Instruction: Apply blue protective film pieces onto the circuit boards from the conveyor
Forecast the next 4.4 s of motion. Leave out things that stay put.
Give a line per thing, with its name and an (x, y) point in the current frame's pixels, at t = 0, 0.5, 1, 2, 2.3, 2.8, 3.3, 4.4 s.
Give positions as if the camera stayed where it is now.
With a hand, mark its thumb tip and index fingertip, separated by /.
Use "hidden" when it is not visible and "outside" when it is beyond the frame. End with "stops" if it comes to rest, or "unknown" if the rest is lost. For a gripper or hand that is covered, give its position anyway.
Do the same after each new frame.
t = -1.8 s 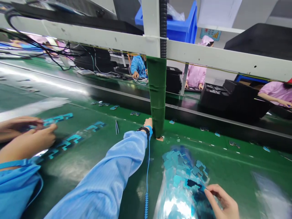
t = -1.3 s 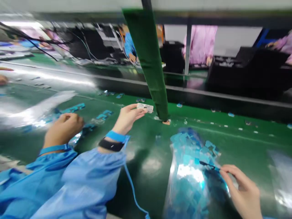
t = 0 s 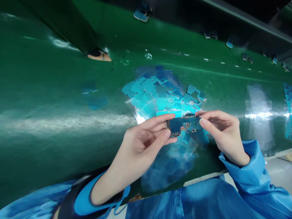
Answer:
left hand: (175, 131)/(178, 116) (175, 137)/(176, 119) (173, 138)/(177, 118) (172, 136)/(177, 118) (174, 136)/(177, 118) (174, 137)/(177, 118) (175, 134)/(176, 118) (175, 134)/(174, 118)

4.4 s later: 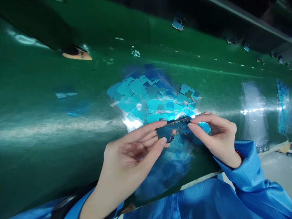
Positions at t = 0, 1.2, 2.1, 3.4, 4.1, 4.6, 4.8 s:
small circuit board: (174, 129) hidden hidden (192, 41) hidden hidden hidden
dark blue film piece: (173, 129) hidden hidden (192, 41) hidden hidden hidden
dark blue film piece: hidden hidden hidden hidden (163, 122) (158, 123) (170, 132)
left hand: (168, 139)/(165, 122) (169, 139)/(167, 121) (182, 154)/(175, 146) (150, 123)/(153, 107) (138, 115)/(142, 110) (164, 130)/(159, 139) (170, 138)/(171, 136)
right hand: (190, 125)/(191, 126) (186, 131)/(186, 129) (185, 143)/(176, 135) (189, 66)/(193, 56) (175, 137)/(168, 123) (176, 170)/(166, 141) (179, 142)/(173, 132)

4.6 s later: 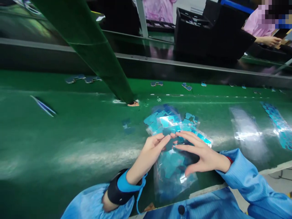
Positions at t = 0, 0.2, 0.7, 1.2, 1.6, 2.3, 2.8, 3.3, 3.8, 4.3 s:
dark blue film piece: (171, 137) (178, 143) (177, 144) (179, 145) (177, 145) (181, 138) (182, 146) (180, 145) (180, 144) (183, 141)
light blue film backing: hidden (175, 137) (174, 140) (178, 141) (175, 141) (176, 138) (168, 128) hidden hidden hidden
left hand: (175, 138)/(171, 146) (177, 141)/(179, 144) (174, 138)/(178, 145) (176, 141)/(181, 148) (175, 140)/(181, 135) (176, 138)/(179, 137) (171, 132)/(168, 127) (174, 144)/(177, 147) (173, 143)/(176, 147) (174, 139)/(175, 143)
right hand: (183, 168)/(176, 146) (184, 150)/(179, 141) (186, 152)/(181, 147) (185, 151)/(182, 148) (184, 150)/(179, 148) (186, 153)/(178, 152) (185, 145)/(184, 146) (184, 145)/(183, 145) (183, 144)/(180, 137) (188, 140)/(188, 139)

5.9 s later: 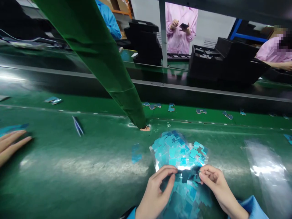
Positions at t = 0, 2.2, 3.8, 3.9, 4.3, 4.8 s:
small circuit board: hidden hidden (82, 171) (82, 171) (96, 162) (151, 163)
dark blue film piece: (188, 175) hidden hidden (200, 163) (205, 164) (207, 169)

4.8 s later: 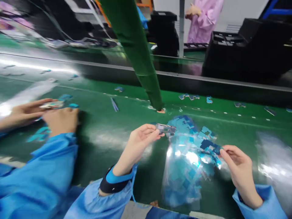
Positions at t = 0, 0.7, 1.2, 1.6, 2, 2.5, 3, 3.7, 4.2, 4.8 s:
small circuit board: (166, 129) (190, 142) (191, 142) (191, 144) (190, 145) (189, 144) (189, 143) (188, 140) (187, 137) (190, 134)
dark blue film piece: (210, 147) (193, 137) (189, 137) (188, 139) (186, 138) (187, 140) (187, 139) (188, 139) (187, 137) (191, 136)
left hand: (160, 129)/(157, 130) (189, 150)/(188, 139) (189, 150)/(190, 142) (189, 152)/(191, 143) (188, 156)/(191, 145) (187, 156)/(191, 145) (187, 158)/(190, 146) (189, 154)/(191, 145) (189, 155)/(190, 146) (189, 155)/(188, 144)
right hand: (219, 152)/(220, 151) (214, 152)/(214, 151) (208, 152)/(209, 150) (205, 151)/(206, 149) (204, 153)/(205, 150) stops

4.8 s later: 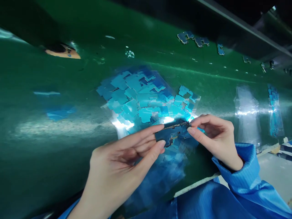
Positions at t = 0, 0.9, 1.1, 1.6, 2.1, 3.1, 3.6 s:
dark blue film piece: hidden hidden hidden hidden hidden (149, 120) (158, 134)
left hand: (164, 142)/(161, 125) (162, 140)/(159, 123) (165, 141)/(162, 123) (144, 120)/(146, 106) (118, 112)/(126, 103) (157, 130)/(144, 146) (157, 143)/(163, 142)
right hand: (188, 131)/(190, 128) (196, 119)/(194, 120) (187, 131)/(185, 129) (186, 44)/(182, 49) (169, 136)/(165, 117) (171, 169)/(160, 137) (176, 136)/(168, 141)

